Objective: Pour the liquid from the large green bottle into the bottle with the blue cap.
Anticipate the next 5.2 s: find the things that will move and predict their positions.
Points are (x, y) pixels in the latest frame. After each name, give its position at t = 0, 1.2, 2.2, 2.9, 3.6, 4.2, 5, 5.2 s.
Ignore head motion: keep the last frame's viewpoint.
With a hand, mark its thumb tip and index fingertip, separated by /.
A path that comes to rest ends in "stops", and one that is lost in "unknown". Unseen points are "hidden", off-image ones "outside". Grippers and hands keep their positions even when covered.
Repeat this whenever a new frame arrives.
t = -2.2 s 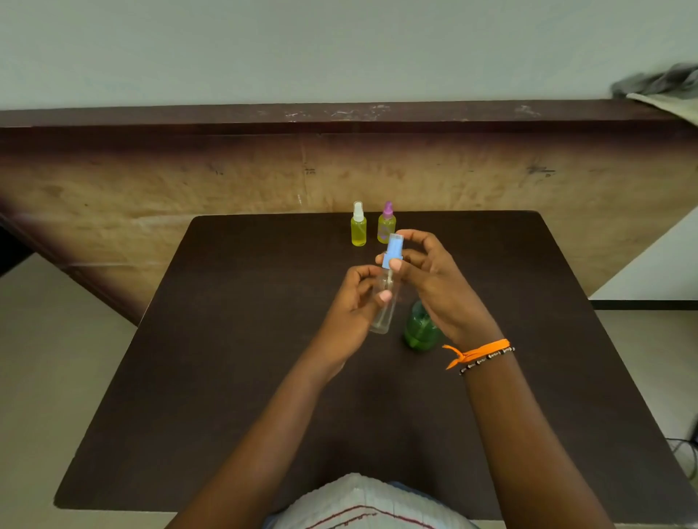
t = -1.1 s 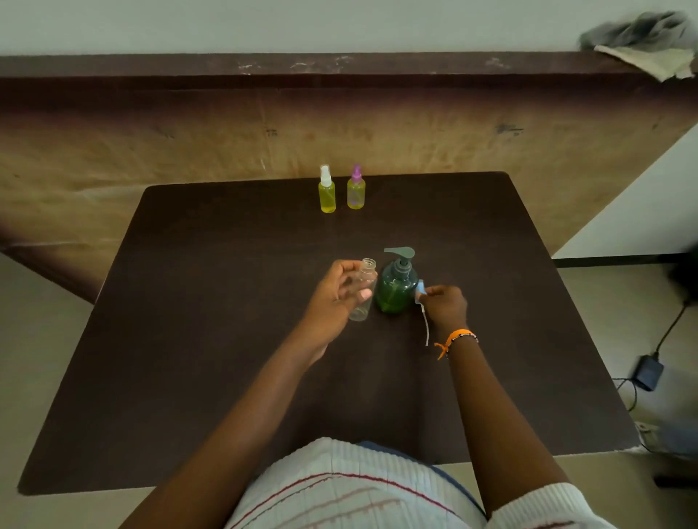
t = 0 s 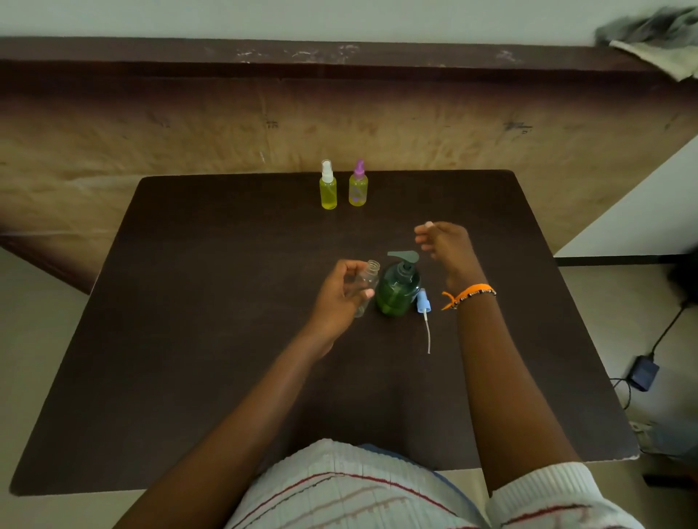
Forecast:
small clear plastic bottle: (364, 289) (372, 263) stops
left hand: (371, 289)/(369, 267) (381, 279)/(384, 250) stops
right hand: (428, 224)/(414, 232) (404, 230)/(392, 248) (390, 233)/(383, 250) (395, 240)/(386, 251) (397, 233)/(389, 248) (396, 232)/(388, 249) (393, 232)/(387, 249) (386, 230)/(381, 248)

